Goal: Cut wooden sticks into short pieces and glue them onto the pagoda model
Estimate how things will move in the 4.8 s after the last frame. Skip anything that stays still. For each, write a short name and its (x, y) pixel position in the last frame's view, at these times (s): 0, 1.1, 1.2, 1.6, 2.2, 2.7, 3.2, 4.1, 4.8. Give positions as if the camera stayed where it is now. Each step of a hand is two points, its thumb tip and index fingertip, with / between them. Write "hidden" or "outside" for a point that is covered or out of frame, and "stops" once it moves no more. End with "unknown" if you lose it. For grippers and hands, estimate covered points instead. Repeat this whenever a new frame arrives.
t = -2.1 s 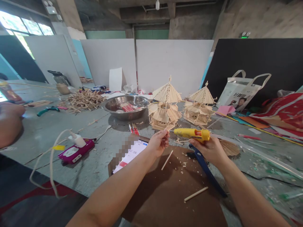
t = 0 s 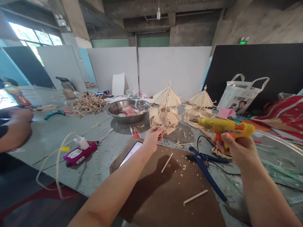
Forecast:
short wooden stick piece: (162, 128) (165, 102) stops
left hand: (165, 126)/(163, 131) (167, 103)/(164, 105) stops

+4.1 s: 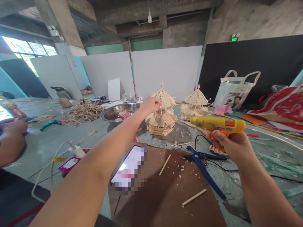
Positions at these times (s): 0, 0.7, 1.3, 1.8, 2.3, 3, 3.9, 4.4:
yellow hot glue gun: (218, 125) (218, 125) (218, 126) (218, 125) (219, 126) (220, 126) (215, 125) (211, 127)
left hand: (161, 104)/(157, 108) (161, 104)/(160, 106) (163, 110)/(165, 105) (161, 112)/(161, 113) (167, 158)/(168, 160) (162, 109)/(164, 114) (175, 154)/(173, 159) (182, 165)/(181, 165)

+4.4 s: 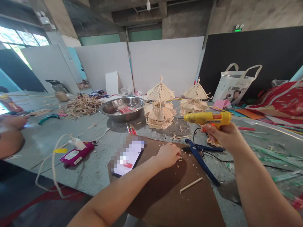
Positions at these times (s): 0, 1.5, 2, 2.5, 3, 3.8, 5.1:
yellow hot glue gun: (208, 119) (213, 118) (218, 117) stops
left hand: (180, 157)/(179, 157) (171, 146)/(168, 147) (174, 149)/(169, 151) (171, 147)/(174, 146) (179, 130)/(178, 127) (176, 126)/(177, 124) (174, 125)/(176, 124)
right hand: (204, 126)/(203, 131) (209, 126)/(208, 129) (212, 123)/(213, 126) (213, 123)/(213, 126) (213, 123)/(212, 127) (210, 123)/(210, 127) (211, 122)/(210, 125)

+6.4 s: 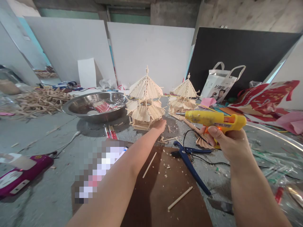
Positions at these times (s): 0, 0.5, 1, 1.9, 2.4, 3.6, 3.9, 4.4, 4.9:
yellow hot glue gun: (215, 121) (216, 121) (190, 127) (185, 127) (183, 128) (202, 120) (205, 120) (197, 121) (184, 127)
short wooden stick piece: hidden (165, 135) (165, 137) (170, 140) (169, 140) (158, 141) (162, 150) (165, 141) (171, 140)
left hand: (163, 127)/(166, 125) (166, 136)/(165, 135) (166, 136)/(163, 134) (175, 145)/(175, 138) (169, 141)/(168, 144) (158, 138)/(158, 144) (157, 150)/(163, 152) (166, 143)/(167, 141) (169, 143)/(169, 139)
right hand: (209, 129)/(206, 130) (209, 131)/(206, 132) (177, 138)/(181, 134) (173, 140)/(175, 134) (172, 140)/(174, 135) (187, 130)/(191, 124) (188, 130)/(192, 124) (185, 132)/(186, 127) (174, 139)/(174, 134)

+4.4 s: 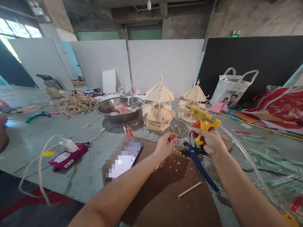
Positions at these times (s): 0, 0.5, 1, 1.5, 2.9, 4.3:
yellow hot glue gun: (204, 119) (193, 124) (194, 124) (192, 126) (186, 128) (197, 129)
short wooden stick piece: (176, 137) (181, 136) (173, 135) (173, 147) (176, 136) (168, 127)
left hand: (177, 139)/(177, 137) (180, 138)/(180, 135) (173, 135)/(172, 141) (171, 146)/(174, 148) (178, 134)/(177, 143) (170, 129)/(170, 133)
right hand: (193, 128)/(194, 124) (184, 134)/(184, 131) (185, 134)/(186, 129) (185, 135)/(186, 133) (179, 138)/(179, 134) (196, 133)/(196, 138)

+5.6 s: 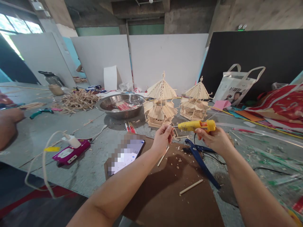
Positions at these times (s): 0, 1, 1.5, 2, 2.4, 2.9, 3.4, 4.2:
yellow hot glue gun: (198, 127) (220, 118) (227, 115) stops
short wooden stick piece: (170, 125) (177, 90) (180, 93) stops
left hand: (173, 126)/(173, 131) (176, 92)/(172, 94) (180, 92)/(177, 94) stops
right hand: (195, 130)/(200, 138) (216, 121)/(215, 131) (226, 116)/(222, 128) (223, 117)/(220, 127) (223, 117)/(220, 128) (223, 117)/(220, 128) (224, 117)/(219, 128) (222, 117)/(218, 127)

